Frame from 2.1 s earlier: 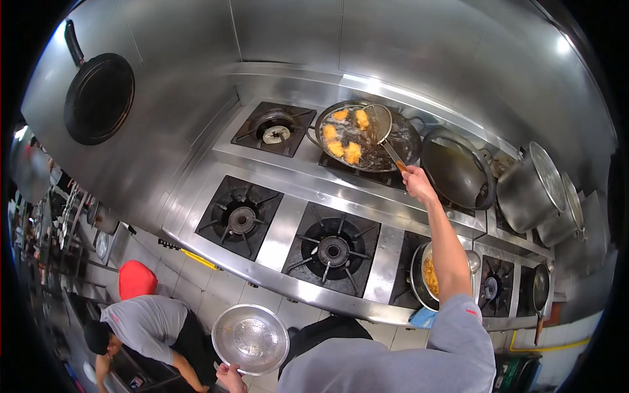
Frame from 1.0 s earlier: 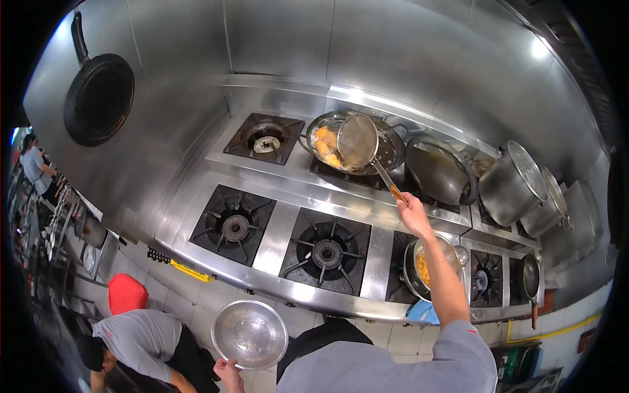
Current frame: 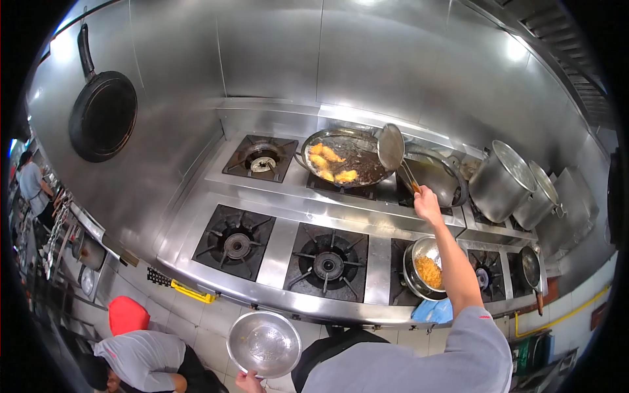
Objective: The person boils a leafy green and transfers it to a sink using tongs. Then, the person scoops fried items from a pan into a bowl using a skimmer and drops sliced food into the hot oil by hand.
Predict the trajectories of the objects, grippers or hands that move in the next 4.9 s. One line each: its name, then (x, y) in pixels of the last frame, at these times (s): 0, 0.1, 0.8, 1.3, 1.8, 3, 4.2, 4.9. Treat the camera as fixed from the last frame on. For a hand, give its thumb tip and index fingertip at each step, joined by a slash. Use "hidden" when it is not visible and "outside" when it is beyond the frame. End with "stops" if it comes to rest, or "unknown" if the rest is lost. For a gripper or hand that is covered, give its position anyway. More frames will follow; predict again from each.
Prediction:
mesh skimmer with wooden handle: (392, 150) (391, 155) (353, 139) (385, 131) (365, 152) (376, 100) (445, 257) (398, 141)
steel mixing bowl: (263, 345) (265, 346) (264, 352) (267, 349) (262, 346) (261, 336) (285, 296) (274, 301)
golden fried pieces: (329, 164) (329, 164) (341, 161) (354, 167) (351, 167) (361, 158) stops
left hand: (252, 369)/(250, 369) (252, 371)/(250, 370) (252, 380)/(249, 381) (254, 375)/(251, 374) (251, 374)/(248, 374) (249, 364)/(248, 363) (260, 318)/(258, 316) (256, 329)/(253, 329)
right hand: (416, 191)/(417, 190) (411, 189)/(412, 189) (378, 172)/(375, 174) (413, 174)/(413, 171) (393, 181)/(390, 182) (413, 139)/(409, 144) (452, 325)/(457, 309) (417, 190)/(420, 178)

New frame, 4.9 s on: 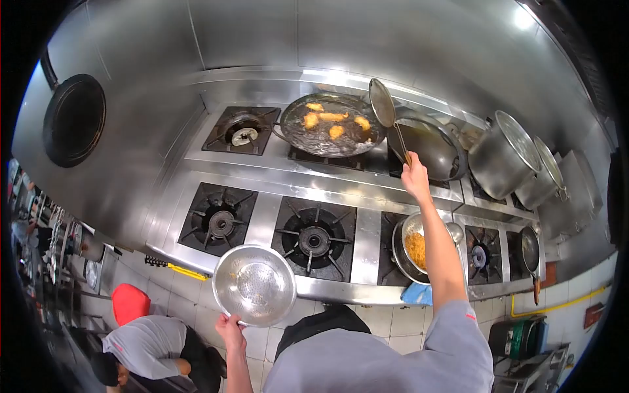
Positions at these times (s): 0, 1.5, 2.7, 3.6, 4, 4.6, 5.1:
mesh skimmer with wooden handle: (384, 107) (374, 118) (316, 116) (349, 135) (316, 130) (323, 131) (347, 122)
steel mixing bowl: (254, 285) (254, 305) (256, 309) (260, 299) (247, 293) (246, 207) (275, 160)
golden fried pieces: (332, 120) (332, 120) (302, 132) (309, 134) (305, 124) (313, 126) (339, 117)
left hand: (237, 314)/(234, 314) (241, 334)/(239, 335) (245, 338)/(243, 339) (247, 330)/(243, 333) (233, 325)/(231, 326) (223, 237)/(222, 240) (248, 178)/(245, 182)
right hand: (407, 163)/(410, 150) (402, 160)/(403, 150) (365, 166)/(365, 152) (382, 163)/(379, 154) (350, 163)/(346, 155) (366, 170)/(361, 161) (386, 169)/(382, 158)

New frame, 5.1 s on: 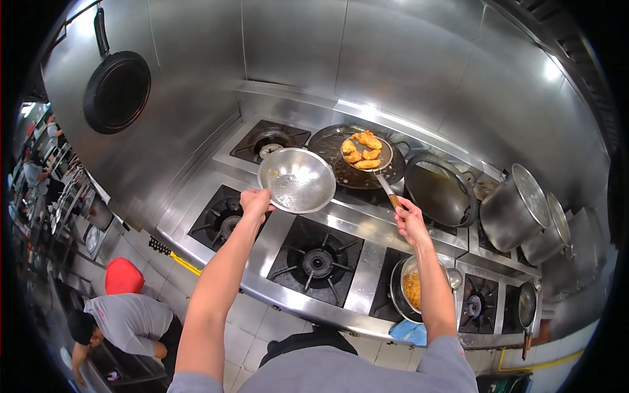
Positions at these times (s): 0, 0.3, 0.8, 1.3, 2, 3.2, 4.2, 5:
mesh skimmer with wooden handle: (370, 157) (365, 147) (366, 149) (398, 149) (341, 155) (373, 170) (327, 172) (393, 141)
steel mixing bowl: (297, 180) (310, 175) (303, 182) (254, 248) (240, 289) (260, 249) stops
golden fried pieces: (363, 150) (358, 142) (307, 192) (262, 251) (245, 293) (266, 253) stops
left hand: (270, 190)/(266, 193) (281, 181)/(280, 185) (276, 190)/(270, 193) (227, 266)/(225, 269) (223, 312)/(220, 317) (309, 321)/(319, 320) (310, 321)/(315, 319) (263, 342)/(265, 343)
right hand: (397, 206)/(396, 196) (401, 218)/(401, 202) (402, 231)/(405, 213) (414, 195)/(416, 183) (372, 195)/(372, 184) (414, 198)/(413, 189) (372, 198)/(369, 192) (416, 179)/(419, 171)

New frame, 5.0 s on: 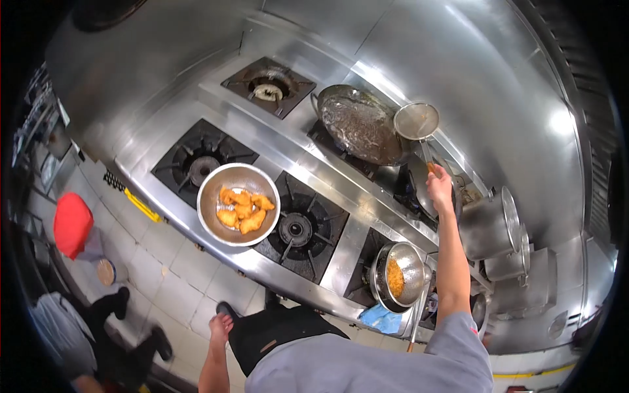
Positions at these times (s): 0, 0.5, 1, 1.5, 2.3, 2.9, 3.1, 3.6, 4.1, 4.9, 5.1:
mesh skimmer with wooden handle: (418, 125) (386, 128) (363, 121) (369, 125) (434, 177) (410, 284) (420, 281) (419, 293) hidden hidden hidden
steel mixing bowl: (238, 204) (238, 204) (238, 204) (238, 204) (240, 204) (236, 211) (229, 229) (232, 311) outside hidden hidden
golden fried pieces: (244, 210) (244, 210) (244, 210) (244, 210) (243, 208) (239, 215) (234, 232) (240, 308) outside outside hidden
left hand: (222, 311)/(223, 311) (208, 333)/(209, 333) (205, 311)/(206, 310) (210, 231)/(211, 232) (221, 229)/(218, 234) (213, 231)/(212, 230) (205, 250)/(206, 251) (219, 343)/(220, 342) outside outside unknown
right hand: (431, 170)/(433, 163) (404, 172)/(405, 162) (383, 172)/(383, 160) (395, 187)/(393, 176) (431, 255)/(426, 251) (399, 348)/(408, 334) (398, 350)/(409, 334) (415, 343)/(411, 335) (376, 330)/(368, 336) outside unknown

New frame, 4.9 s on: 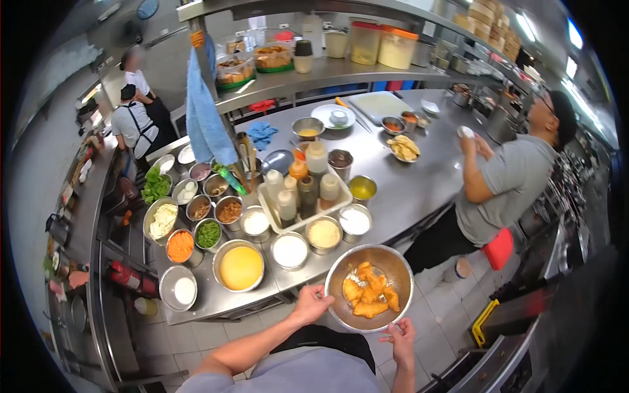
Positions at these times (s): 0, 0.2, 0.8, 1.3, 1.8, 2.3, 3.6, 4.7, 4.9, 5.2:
steel mixing bowl: (370, 288) (370, 250) (364, 130) (356, 137) (356, 137) (356, 137) (356, 137) hidden hidden hidden
golden fried pieces: (370, 291) (369, 253) (363, 136) (358, 141) (358, 141) (358, 141) (358, 141) hidden hidden hidden
small steel bowl of pale yellow slices: (403, 148) (403, 148) (403, 148) (403, 148) (403, 148) (403, 148) (416, 227) outside outside outside
long light blue towel: (206, 113) (206, 113) (206, 113) (197, 115) (207, 89) (199, 84) hidden hidden hidden hidden
left hand: (332, 295)/(324, 300) (333, 265)/(324, 268) (282, 183)/(276, 179) (218, 149)/(205, 148) (231, 122)/(226, 120) (231, 184)/(219, 177) (306, 278)/(305, 269) outside outside outside
right hand: (391, 321)/(393, 321) (393, 281)/(395, 277) (377, 144)/(378, 143) (374, 129)/(372, 128) (239, 136)/(238, 129) (403, 156)/(407, 157) (415, 245)/(420, 244) outside outside outside

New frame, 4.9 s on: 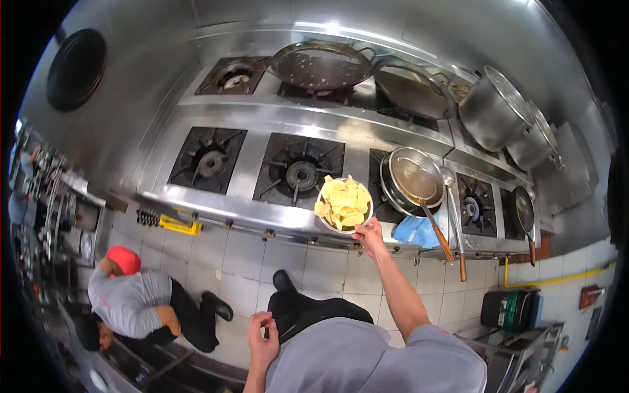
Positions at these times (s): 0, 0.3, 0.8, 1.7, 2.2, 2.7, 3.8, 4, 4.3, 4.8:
mesh skimmer with wooden handle: (416, 181) (416, 181) (416, 181) (370, 53) (327, 64) (305, 67) (322, 66) (312, 66) (304, 68) (339, 51)
small steel bowl of pale yellow slices: (344, 204) (351, 191) stops
left hand: (272, 320)/(269, 314) (237, 256)/(237, 249) (260, 233)/(263, 227) (269, 237)/(270, 229) (270, 301)/(267, 296) (249, 299)/(247, 292) (254, 311)/(250, 305) (250, 314)/(247, 308) (243, 309)/(240, 303) (248, 300)/(243, 289)
right hand: (356, 223)/(362, 217) (357, 212)/(364, 211) (422, 244)/(408, 241) (403, 96)/(403, 85) (365, 81)/(361, 74) (334, 91)/(332, 84) (349, 87)/(346, 79) (334, 88)/(332, 82) (328, 94)/(326, 87) (374, 91)/(375, 80)

